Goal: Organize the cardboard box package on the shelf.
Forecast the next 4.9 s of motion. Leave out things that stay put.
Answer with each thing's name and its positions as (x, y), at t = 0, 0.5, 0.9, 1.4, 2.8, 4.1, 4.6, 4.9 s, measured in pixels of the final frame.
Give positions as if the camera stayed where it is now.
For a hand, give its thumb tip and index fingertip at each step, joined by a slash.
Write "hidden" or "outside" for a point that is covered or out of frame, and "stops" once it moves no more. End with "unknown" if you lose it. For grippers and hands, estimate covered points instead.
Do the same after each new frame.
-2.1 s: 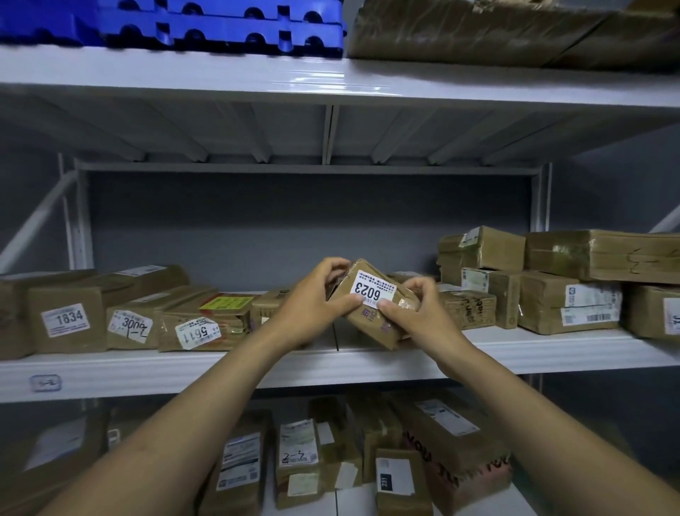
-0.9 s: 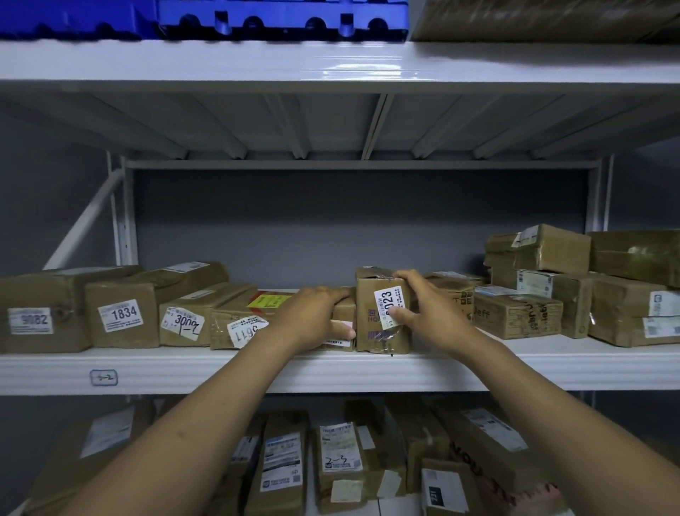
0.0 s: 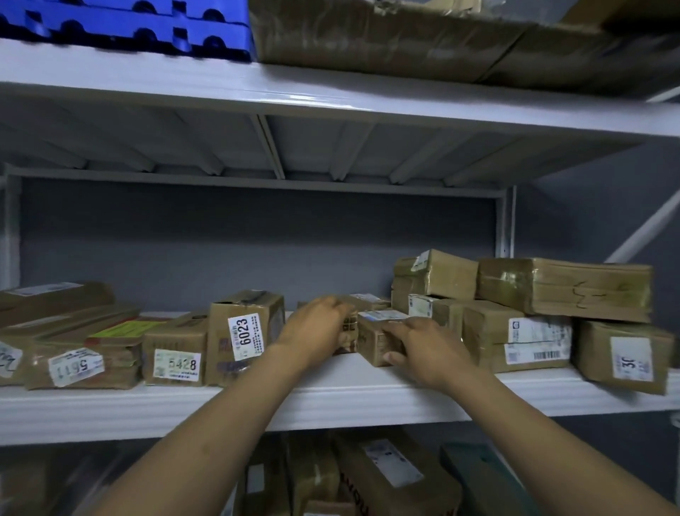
cardboard box labeled 2009: (342, 322) (342, 325) (355, 296) (412, 315) (374, 353) (297, 336) stops
John Jeff printed cardboard box: (382, 335) (382, 335) (382, 335) (382, 335) (382, 335) (402, 332) (401, 333) (397, 340)
left hand: (346, 333)/(352, 303) (360, 314)/(335, 305) (354, 300)/(341, 284) (373, 321)/(381, 303) (353, 370)/(349, 307) (390, 317)/(386, 297) (408, 352)/(393, 314) (406, 360)/(393, 318)
right hand: (383, 349)/(377, 316) (371, 335)/(391, 321) (375, 325)/(378, 320) (407, 310)/(405, 293) (371, 354)/(370, 314) (425, 330)/(419, 313) (440, 346)/(433, 329) (419, 337)/(414, 330)

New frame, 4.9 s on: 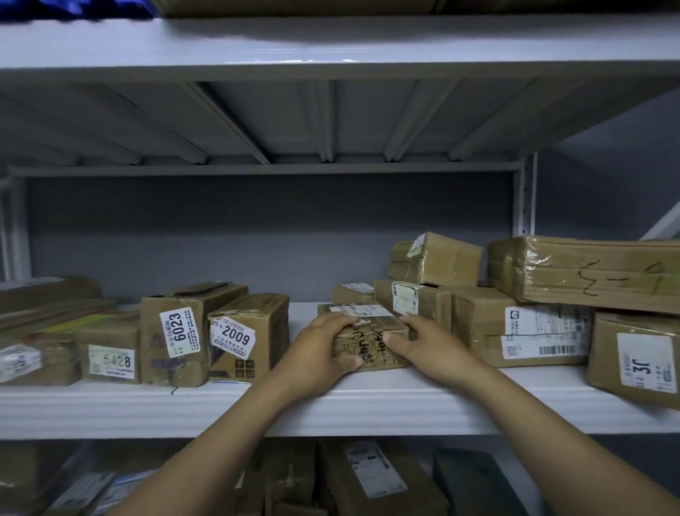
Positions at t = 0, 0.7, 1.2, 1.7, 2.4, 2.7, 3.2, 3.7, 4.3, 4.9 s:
John Jeff printed cardboard box: (364, 336) (362, 309) (374, 328) (369, 320) (297, 336) (296, 332) (298, 322) stops
slim cardboard box labeled 216: (419, 304) (419, 304) (419, 304) (419, 304) (419, 304) (419, 304) (429, 316) (453, 315) (454, 303) (442, 302)
left hand: (365, 361)/(357, 312) (340, 259)/(299, 241) (335, 298)/(338, 299) (350, 320)/(328, 275) (293, 332)/(291, 275) (293, 336)/(289, 274) (397, 301)/(402, 267) (433, 331)/(451, 276) (416, 273)/(409, 243) (408, 292)/(362, 235)
right hand: (383, 334)/(382, 325) (385, 316)/(399, 265) (407, 293)/(399, 292) (399, 324)/(399, 326) (288, 336)/(307, 280) (288, 333)/(309, 274) (435, 319)/(439, 295) (467, 324)/(464, 284) (453, 302)/(457, 263) (457, 280)/(461, 269)

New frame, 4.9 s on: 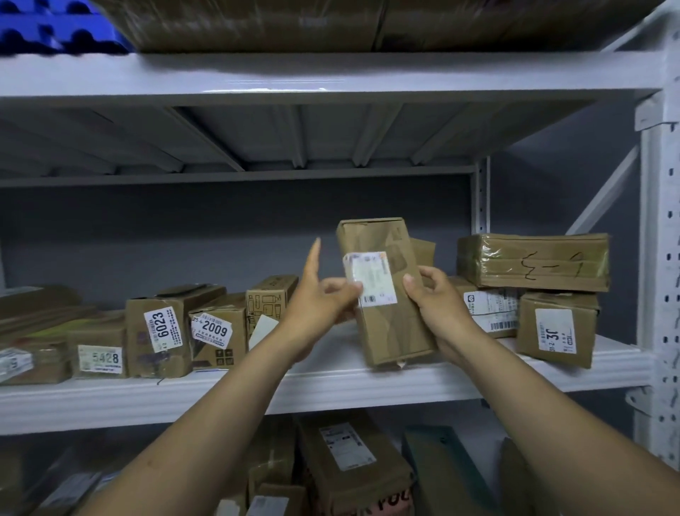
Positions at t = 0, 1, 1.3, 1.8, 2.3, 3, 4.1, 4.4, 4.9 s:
John Jeff printed cardboard box: (270, 314) (270, 314) (281, 337) (274, 326) (276, 329) (272, 328) (269, 316) stops
slim cardboard box labeled 216: (385, 291) (347, 340) (331, 344) (319, 343) (320, 345) (306, 329) (292, 316) stops
taped cardboard box labeled 3: (332, 295) (332, 295) (332, 295) (332, 295) (332, 295) (332, 295) (351, 293) (342, 292) (335, 300)
cardboard box labeled 7022: (422, 253) (422, 253) (422, 253) (422, 253) (422, 253) (422, 253) (387, 256) (387, 257) (393, 255)
left hand: (361, 285)/(323, 238) (343, 333)/(342, 331) (297, 316)/(305, 286) (270, 322)/(282, 271) (285, 318)/(290, 266) (278, 321)/(281, 270) (361, 302)/(350, 282) (362, 306)/(351, 283) (340, 296)/(340, 288)
right hand: (405, 274)/(409, 265) (355, 363)/(354, 331) (337, 362)/(333, 337) (318, 363)/(317, 333) (311, 366)/(317, 329) (276, 340)/(293, 288) (390, 277)/(386, 242) (383, 282)/(381, 255) (385, 288)/(372, 267)

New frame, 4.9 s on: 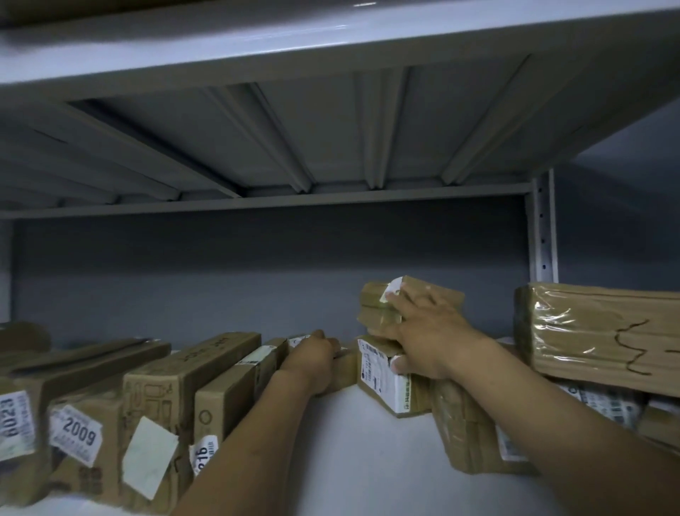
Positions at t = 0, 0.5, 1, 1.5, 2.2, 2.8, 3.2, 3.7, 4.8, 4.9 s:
slim cardboard box labeled 216: (234, 402) (234, 402) (234, 402) (234, 402) (234, 402) (236, 435) (238, 453) (213, 432) stops
taped cardboard box labeled 3: (327, 363) (331, 367) (336, 364) (325, 374) (347, 380) (347, 399) (363, 414) (423, 377) (336, 506) (328, 498)
cardboard box labeled 3617: (391, 377) (403, 369) (405, 371) (407, 371) (411, 372) (417, 364) stops
left hand: (330, 359)/(335, 346) (343, 367)/(346, 350) (332, 381)/(363, 349) (375, 377)/(362, 361) (366, 384)/(363, 374) (278, 384)/(276, 352) (308, 380)/(296, 361) (388, 393)/(314, 284) outside/(211, 370) outside/(220, 368)
right hand: (385, 360)/(371, 324) (399, 364)/(396, 341) (390, 345)/(402, 332) (427, 363)/(423, 334) (429, 368)/(425, 344) (349, 438)/(362, 394) (360, 428)/(404, 385) (544, 365)/(468, 385) outside/(392, 482) outside/(366, 470)

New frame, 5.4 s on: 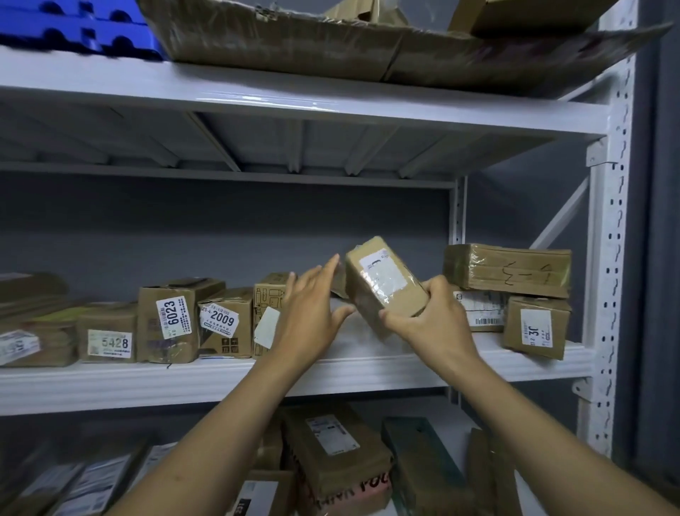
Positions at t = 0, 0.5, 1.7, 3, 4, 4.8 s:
taped cardboard box labeled 3: (382, 285) (341, 320) (333, 316) stops
cardboard box labeled 3617: (388, 294) (388, 294) (394, 300) (374, 290) (404, 298) (399, 297)
left hand: (356, 301)/(335, 248) (310, 331)/(307, 280) (407, 290)/(405, 264) (384, 278)/(386, 260) (423, 298)/(387, 263) (419, 315)/(400, 249)
right hand: (379, 310)/(413, 292) (327, 332)/(368, 264) (440, 301)/(436, 286) (429, 287)/(422, 270) (463, 278)/(462, 260) (442, 313)/(437, 272)

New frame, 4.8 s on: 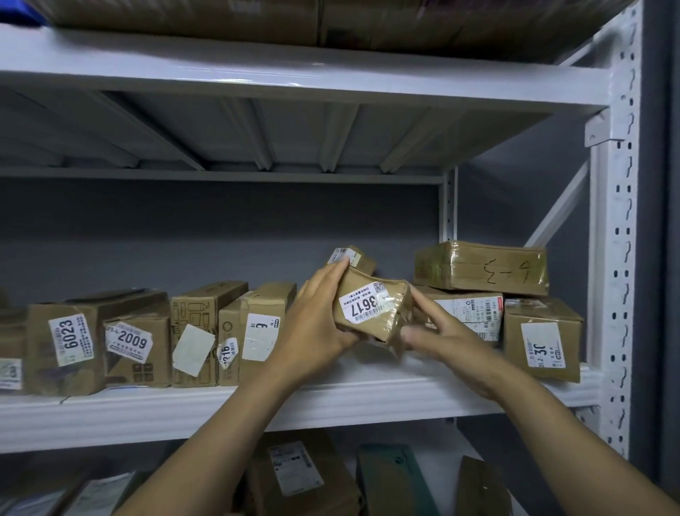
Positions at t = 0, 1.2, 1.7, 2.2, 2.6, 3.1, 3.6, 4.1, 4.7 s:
cardboard box labeled 3617: (372, 306) (313, 342) (303, 334) stops
cardboard box labeled 7022: (352, 261) (352, 261) (352, 261) (351, 273) (342, 280) (331, 279) (336, 262) (375, 201) (436, 239)
left hand: (373, 333)/(349, 252) (304, 348)/(298, 277) (371, 279)/(369, 252) (354, 262)/(359, 244) (347, 271)/(358, 245) (345, 270)/(342, 249) (343, 254)/(344, 214) (364, 216)/(343, 144) (397, 262)/(349, 207)
right hand: (393, 333)/(396, 280) (309, 339)/(316, 306) (415, 279)/(414, 262) (381, 264)/(383, 250) (352, 282)/(354, 267) (366, 278)/(371, 266) (370, 267)/(374, 251) (409, 211)/(408, 232) (482, 244)/(498, 223)

